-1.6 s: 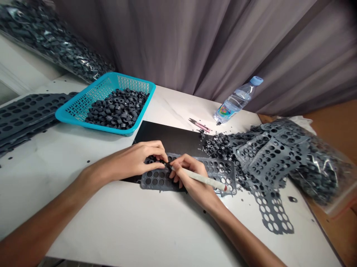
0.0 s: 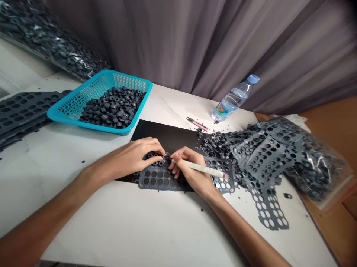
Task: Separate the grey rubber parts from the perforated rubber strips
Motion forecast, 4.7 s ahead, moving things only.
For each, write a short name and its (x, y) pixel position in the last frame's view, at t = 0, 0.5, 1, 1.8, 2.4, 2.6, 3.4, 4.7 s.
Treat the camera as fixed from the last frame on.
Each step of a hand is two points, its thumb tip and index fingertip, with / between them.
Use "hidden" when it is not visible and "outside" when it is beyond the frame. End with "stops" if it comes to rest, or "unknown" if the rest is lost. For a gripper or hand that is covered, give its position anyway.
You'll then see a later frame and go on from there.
grey perforated rubber strip: (186, 174) (186, 175) (181, 176) (180, 165) (166, 147) (168, 147) (169, 147) (171, 148)
white-handled craft knife: (200, 168) (198, 172) (209, 175) (209, 141) (222, 146) (216, 167) (204, 183) (220, 178)
small grey rubber ring: hidden hidden hidden hidden (158, 174) (158, 174) (167, 173) (169, 152)
left hand: (163, 157)/(166, 158) (160, 160)/(161, 160) (164, 164)/(165, 158) (165, 169)/(156, 163) (163, 157)/(156, 147) (167, 159)/(171, 147) (167, 172)/(168, 174) (170, 148)/(169, 149)
right hand: (173, 157)/(172, 160) (172, 163)/(171, 165) (186, 155)/(181, 161) (209, 131)/(204, 131) (202, 129)/(187, 136) (193, 154)/(185, 162) (178, 176)/(177, 177) (191, 161)/(189, 164)

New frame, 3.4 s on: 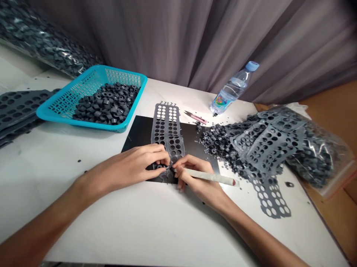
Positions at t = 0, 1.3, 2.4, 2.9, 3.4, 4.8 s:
white-handled craft knife: (204, 176) (220, 169) (214, 174) (203, 172) (199, 178) (204, 174)
small grey rubber ring: (166, 168) (166, 145) (141, 113) hidden hidden hidden
left hand: (166, 167)/(167, 169) (167, 141)/(167, 143) (138, 108)/(141, 113) (124, 107)/(124, 90) (165, 160)/(170, 168) (168, 164)/(170, 163)
right hand: (177, 170)/(176, 171) (190, 154)/(188, 157) (184, 158)/(183, 163) (177, 163)/(177, 165) (175, 167)/(177, 172) (176, 164)/(177, 168)

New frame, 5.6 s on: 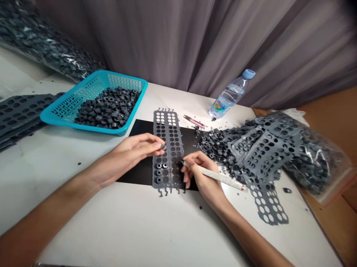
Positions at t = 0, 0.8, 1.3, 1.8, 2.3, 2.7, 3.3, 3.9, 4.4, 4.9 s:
white-handled craft knife: (213, 175) (214, 177) (215, 179) (214, 178) (214, 179) (211, 181) (177, 186) stops
pink thread snips: (194, 122) (194, 122) (194, 122) (194, 122) (194, 122) (194, 122) (194, 122) (198, 113) (195, 157) (194, 164)
small grey rubber ring: (163, 147) (174, 159) (178, 164) (178, 163) (178, 165) (178, 165) (170, 152) (173, 154) (175, 155) (179, 161)
left hand: (160, 143)/(165, 143) (171, 158)/(178, 156) (175, 165)/(184, 160) (176, 164)/(183, 158) (177, 167)/(185, 161) (179, 167)/(186, 161) (175, 158)/(179, 146) (177, 158)/(179, 151) (179, 158)/(179, 150) (182, 168)/(183, 157)
right hand: (187, 156)/(187, 161) (188, 158)/(186, 164) (187, 157)/(186, 163) (186, 158)/(186, 164) (186, 158)/(186, 165) (186, 160)/(184, 162) (195, 136)/(189, 128) (201, 114)/(198, 114) (198, 165)/(189, 151) (199, 172)/(194, 153)

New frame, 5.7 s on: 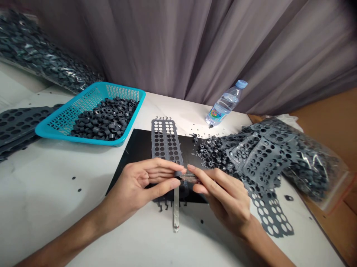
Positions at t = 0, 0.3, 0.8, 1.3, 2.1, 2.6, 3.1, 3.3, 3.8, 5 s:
white-handled craft knife: (176, 201) (176, 201) (176, 201) (176, 201) (176, 201) (176, 201) (176, 201) (176, 201) (190, 189) (201, 186)
pink thread snips: (192, 178) (192, 178) (193, 179) (203, 177) (211, 170) (196, 121) (194, 122) stops
left hand: (181, 182)/(183, 170) (181, 182)/(183, 171) (181, 182)/(183, 171) (180, 181)/(183, 171) (183, 185)/(184, 176) (137, 136)/(135, 128) (108, 120)/(109, 114) (162, 170)/(163, 168) (165, 179)/(169, 176) (164, 174)/(166, 179)
right hand: (197, 186)/(191, 166) (198, 186)/(192, 168) (198, 187)/(194, 165) (206, 185)/(204, 164) (198, 172)/(196, 164) (196, 121)/(195, 117) (189, 120)/(191, 114) (175, 154)/(179, 142) (195, 172)/(181, 170) (174, 177)/(175, 181)

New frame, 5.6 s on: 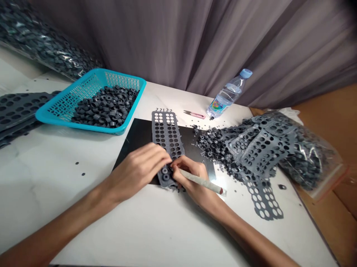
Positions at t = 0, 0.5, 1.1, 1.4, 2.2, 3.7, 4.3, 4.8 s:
white-handled craft knife: (198, 181) (212, 167) (209, 172) (208, 174) (207, 173) (191, 184) (195, 178) (195, 179)
small grey rubber ring: (165, 156) (165, 150) (168, 153) (127, 109) (166, 148) hidden hidden hidden
left hand: (165, 154)/(167, 159) (163, 146)/(170, 147) (166, 148)/(174, 150) (128, 110)/(132, 108) (167, 152)/(173, 146) (158, 158)/(163, 163) (158, 168)/(166, 169) (157, 167)/(163, 175)
right hand: (172, 168)/(174, 173) (187, 151)/(186, 156) (184, 155)/(183, 159) (182, 158)/(182, 162) (182, 157)/(182, 162) (168, 170)/(169, 176) (170, 169)/(168, 173) (171, 170)/(169, 174)

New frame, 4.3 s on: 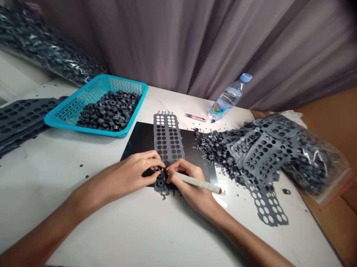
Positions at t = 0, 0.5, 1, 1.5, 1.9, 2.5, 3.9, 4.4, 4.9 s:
white-handled craft knife: (196, 182) (195, 183) (203, 177) (203, 178) (200, 177) (199, 176) (195, 184) (194, 192) (201, 182)
small grey rubber ring: (162, 170) (163, 170) (159, 147) (166, 157) (169, 159) (171, 160) hidden hidden hidden
small grey rubber ring: (160, 177) (160, 177) (160, 177) (160, 177) (160, 177) hidden (161, 177) (161, 178) (154, 148)
left hand: (159, 171)/(167, 172) (158, 170)/(164, 178) (158, 144)/(160, 141) (166, 152)/(174, 154) (169, 158)/(177, 155) (171, 160)/(179, 157) (160, 178)/(163, 179) (161, 175)/(162, 180) (154, 145)/(155, 144)
right hand: (171, 172)/(169, 176) (172, 173)/(170, 177) (177, 164)/(176, 169) (177, 160)/(176, 167) (175, 162)/(172, 165) (173, 163)/(172, 163) (168, 176)/(167, 182) (166, 178)/(167, 184) (171, 170)/(170, 173)

